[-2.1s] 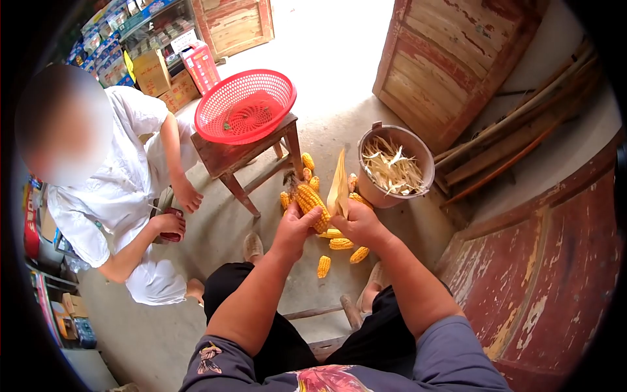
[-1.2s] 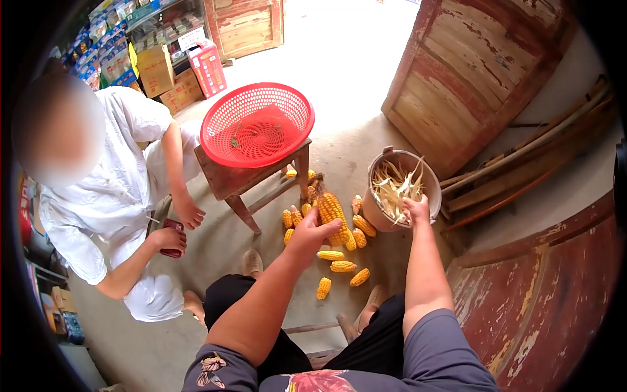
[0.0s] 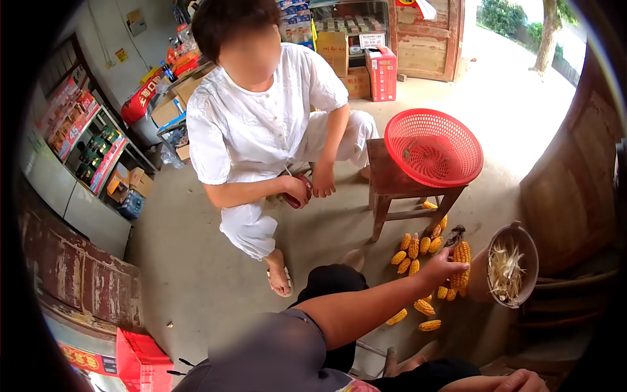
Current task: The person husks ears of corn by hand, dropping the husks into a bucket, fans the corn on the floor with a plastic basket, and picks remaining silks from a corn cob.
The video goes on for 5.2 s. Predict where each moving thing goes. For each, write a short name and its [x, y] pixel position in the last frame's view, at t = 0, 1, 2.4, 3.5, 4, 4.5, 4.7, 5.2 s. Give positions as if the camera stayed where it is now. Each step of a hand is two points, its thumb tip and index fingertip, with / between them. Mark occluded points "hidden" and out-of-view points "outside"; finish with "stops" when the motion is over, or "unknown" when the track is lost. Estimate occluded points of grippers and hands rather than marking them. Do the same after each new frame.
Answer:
yellow ear of corn: [459, 264] [451, 277] [464, 306] [456, 276] [454, 278] [451, 293] stops
left hand: [469, 262]/[461, 253] [458, 278]/[455, 267] [468, 318]/[466, 306] [463, 286]/[456, 277] [461, 284]/[458, 276] [462, 290]/[461, 288] [457, 286]/[457, 286] [453, 276]/[458, 283]

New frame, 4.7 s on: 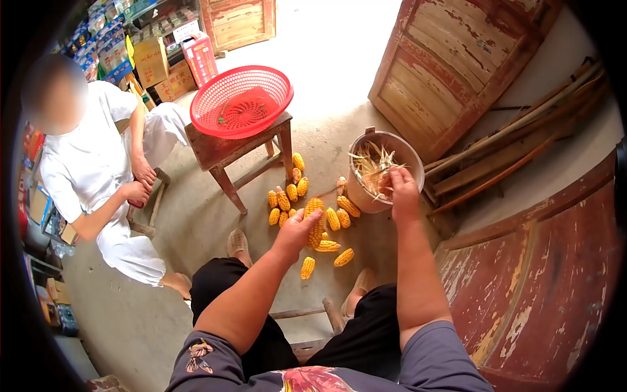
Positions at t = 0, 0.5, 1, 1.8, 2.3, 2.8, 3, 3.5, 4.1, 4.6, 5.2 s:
yellow ear of corn: [315, 221] [310, 221] [317, 236] [317, 223] [303, 210] [293, 197] [297, 203] [302, 219] [299, 220] [308, 224] [312, 226]
left hand: [318, 210]/[321, 211] [304, 204]/[316, 208] [326, 227]/[327, 224] [326, 217]/[322, 201] [304, 193]/[310, 193] [289, 178]/[299, 181] [293, 182]/[305, 185] [298, 200]/[303, 199] [292, 199]/[301, 201] [301, 203]/[311, 203] [313, 222]/[313, 203]
right hand: [389, 169]/[385, 173] [346, 192]/[344, 199] [332, 197]/[329, 216] [327, 204]/[335, 210] [390, 161]/[393, 164] [378, 151]/[373, 153] [316, 177]/[309, 168] [311, 218]/[317, 222] [347, 191]/[351, 199] [323, 199]/[334, 208] [341, 191]/[347, 198]

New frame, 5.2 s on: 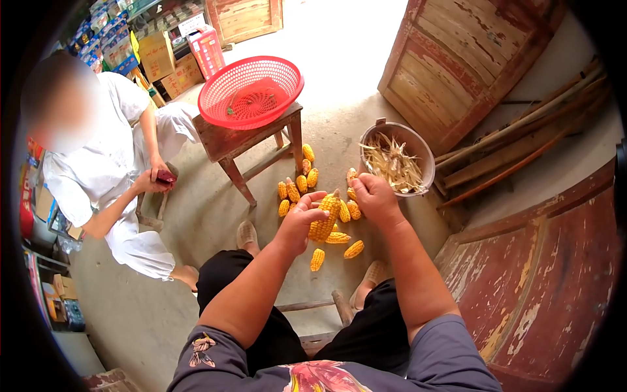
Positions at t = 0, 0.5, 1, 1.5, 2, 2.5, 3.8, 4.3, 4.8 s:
yellow ear of corn: [324, 218] [326, 218] [321, 215] [322, 215] [318, 210] [327, 206] [324, 217] [331, 213] [340, 206]
left hand: [325, 214]/[326, 195] [333, 217]/[324, 192] [327, 209]/[316, 189] [327, 209]/[318, 189] [324, 204]/[309, 185] [324, 198]/[313, 207] [307, 189]/[303, 201] [322, 200]/[314, 214] [298, 186]/[300, 178]
right hand: [354, 182]/[360, 190] [335, 197]/[342, 205] [357, 180]/[362, 186] [330, 199]/[333, 211] [332, 213]/[334, 188] [325, 222]/[324, 192] [329, 230]/[320, 200] [335, 224]/[326, 195] [352, 214]/[333, 190]

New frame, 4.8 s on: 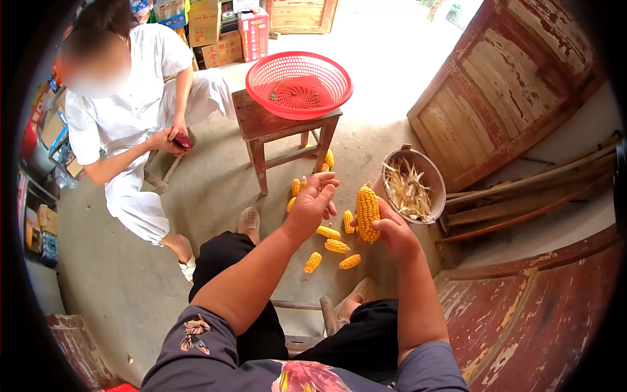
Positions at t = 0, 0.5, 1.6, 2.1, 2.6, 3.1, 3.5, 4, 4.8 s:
yellow ear of corn: [367, 215] [366, 216] [361, 214] [354, 222] [354, 222] [352, 221] [354, 220] [353, 224] [362, 213]
left hand: [334, 185]/[334, 179] [354, 214]/[353, 223] [354, 214]/[352, 222] [341, 193]/[339, 207] [331, 187]/[331, 192] [331, 191]/[330, 195] [350, 212]/[337, 209] [343, 215]/[344, 212] [357, 215]/[365, 214]
right hand: [378, 224]/[362, 199] [375, 219]/[359, 201] [369, 205]/[351, 207] [362, 211]/[345, 207] [353, 224]/[349, 210] [346, 233]/[352, 210] [348, 231]/[356, 208] [346, 235]/[353, 213] [374, 202]/[352, 205]

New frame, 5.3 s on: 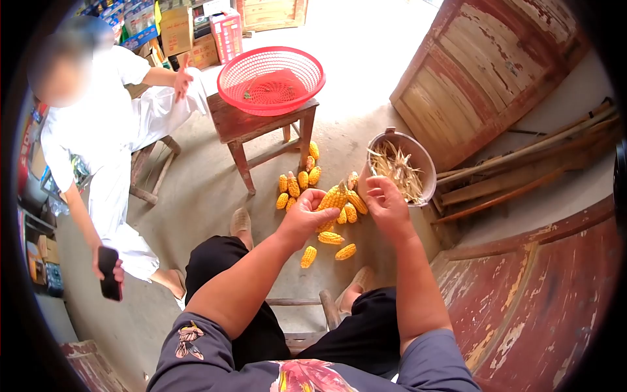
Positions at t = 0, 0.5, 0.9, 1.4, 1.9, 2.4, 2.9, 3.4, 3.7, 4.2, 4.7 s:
yellow ear of corn: [330, 207] [337, 215] [335, 212] [338, 205] [333, 198] [332, 200] [331, 214] [330, 219] [327, 227] [334, 202] [332, 216]
left hand: [338, 209]/[331, 197] [346, 227]/[340, 207] [340, 223]/[336, 199] [343, 217]/[337, 193] [328, 210]/[332, 184] [340, 212]/[334, 184] [330, 224]/[330, 196] [341, 210]/[345, 205] [333, 208]/[349, 219] [337, 213]/[326, 188] [322, 192]/[340, 217]
right hand: [366, 192]/[367, 192] [353, 199]/[356, 208] [355, 192]/[353, 206] [368, 185]/[366, 206] [352, 189]/[349, 202] [352, 186]/[350, 200] [349, 199]/[345, 212] [354, 192]/[357, 204] [357, 197]/[365, 210] [362, 189]/[362, 202] [369, 192]/[373, 208]

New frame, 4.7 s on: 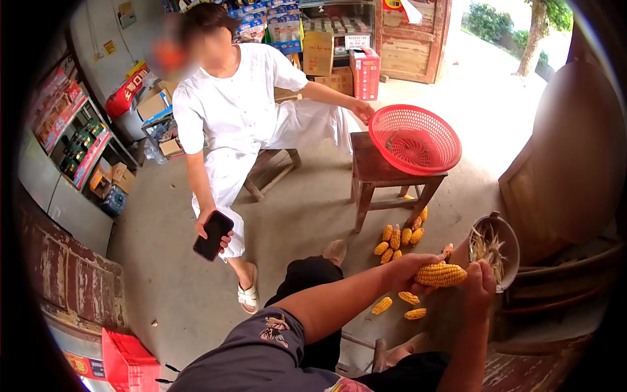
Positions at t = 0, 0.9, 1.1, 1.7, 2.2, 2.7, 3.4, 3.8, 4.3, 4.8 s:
yellow ear of corn: [440, 275] [439, 259] [439, 262] [441, 266] [444, 271] [448, 275] [443, 270] [443, 273] [458, 264] [455, 270]
left hand: [440, 254]/[444, 278] [432, 249]/[445, 262] [432, 251]/[445, 264] [435, 256]/[447, 269] [441, 262]/[447, 272] [447, 267]/[450, 274] [439, 255]/[449, 273] [440, 256]/[450, 276] [439, 255]/[443, 257] [436, 263]/[443, 261]
right hand: [473, 265]/[471, 279] [465, 269]/[464, 268] [459, 269]/[455, 270] [470, 264]/[468, 270] [466, 265]/[467, 259] [480, 260]/[474, 263] [472, 261]/[463, 259] [459, 269]/[460, 253] [475, 260]/[470, 260] [461, 275]/[466, 262]

